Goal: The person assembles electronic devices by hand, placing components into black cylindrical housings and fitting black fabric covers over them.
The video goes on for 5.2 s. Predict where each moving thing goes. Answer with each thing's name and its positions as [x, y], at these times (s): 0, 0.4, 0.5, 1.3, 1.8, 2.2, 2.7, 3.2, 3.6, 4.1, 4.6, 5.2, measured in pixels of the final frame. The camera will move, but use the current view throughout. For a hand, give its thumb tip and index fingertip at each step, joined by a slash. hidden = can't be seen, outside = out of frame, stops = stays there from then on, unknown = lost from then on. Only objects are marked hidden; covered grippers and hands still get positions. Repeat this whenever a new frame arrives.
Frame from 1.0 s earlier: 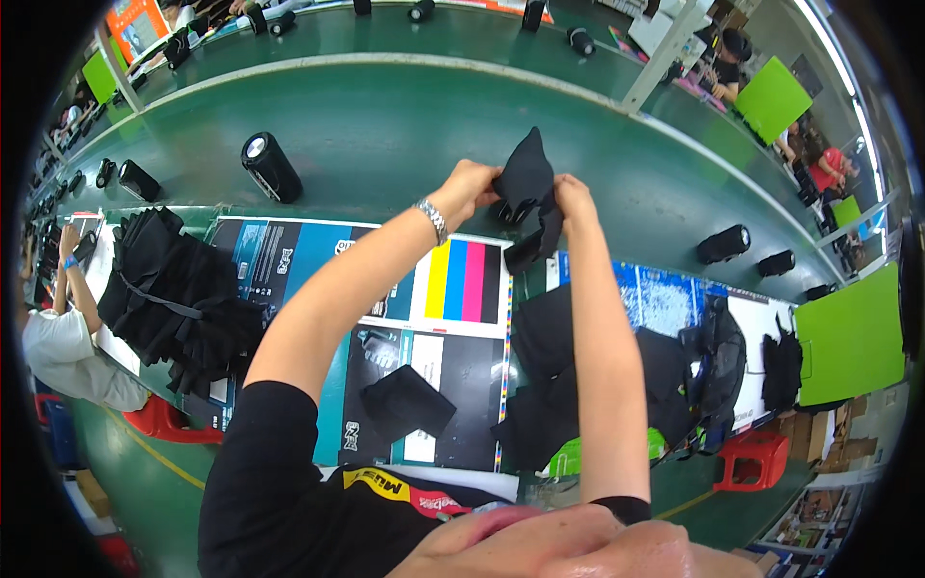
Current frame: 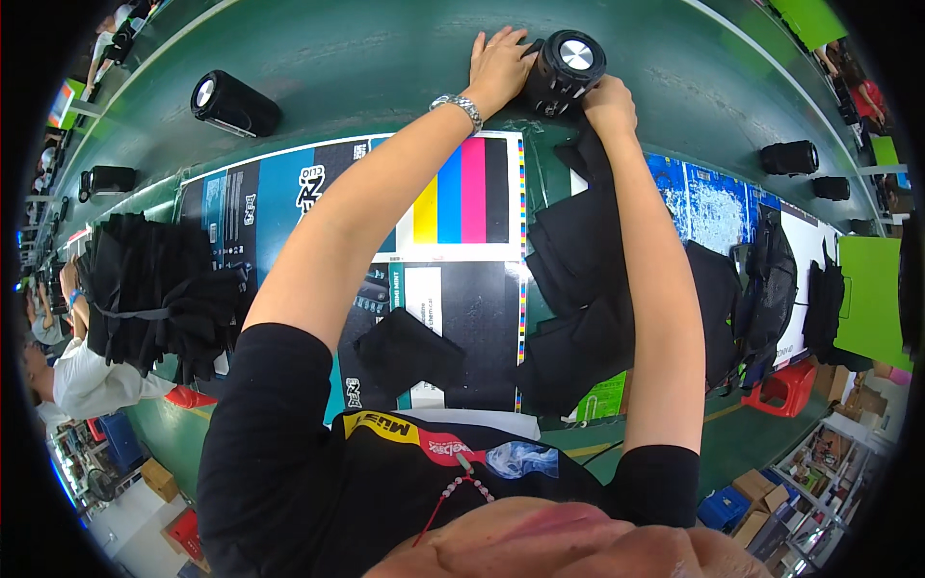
black cylindrical speaker: [561, 75] [554, 69] [532, 56] [546, 57] [562, 58] [580, 61] [604, 71] [611, 68] [649, 111] stops
black fabric cover: hidden hidden hidden [560, 11] [571, 6] [596, 23] [605, 72] [604, 75] hidden hidden hidden hidden
black fabric cover: [581, 153] [591, 143] [584, 138] [566, 145] [566, 145] [658, 144] [603, 121] [622, 121] [579, 182] [426, 177] [434, 186] [443, 203]
left hand: [534, 53]/[531, 48] [589, 42]/[562, 15] [547, 25]/[521, 19] outside [592, 13]/[581, 6] outside outside/[611, 39] [567, 18]/[587, 43] [550, 159]/[552, 156] [377, 182]/[409, 172] [408, 209]/[410, 173] [405, 205]/[383, 173]
right hand: [590, 85]/[584, 83] [586, 59]/[596, 67] [574, 42]/[592, 58] [529, 59]/[571, 37] [553, 52]/[578, 44] [629, 64]/[625, 62] [623, 20]/[609, 21] [675, 54]/[660, 61] [608, 87]/[593, 79] [498, 141]/[477, 155] [480, 154]/[466, 188] [462, 178]/[483, 201]

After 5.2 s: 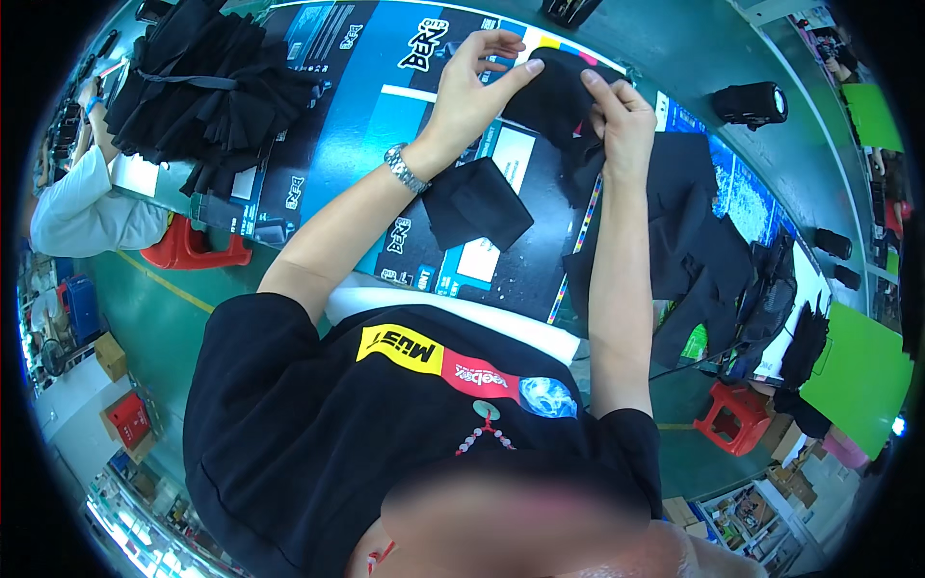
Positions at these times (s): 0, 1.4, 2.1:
black fabric cover: [551, 95] [580, 96] [565, 86]
left hand: [539, 71]/[524, 43] [549, 92]/[539, 80] [519, 64]/[535, 65]
right hand: [588, 76]/[596, 101] [605, 78]/[584, 89] [607, 85]/[612, 73]

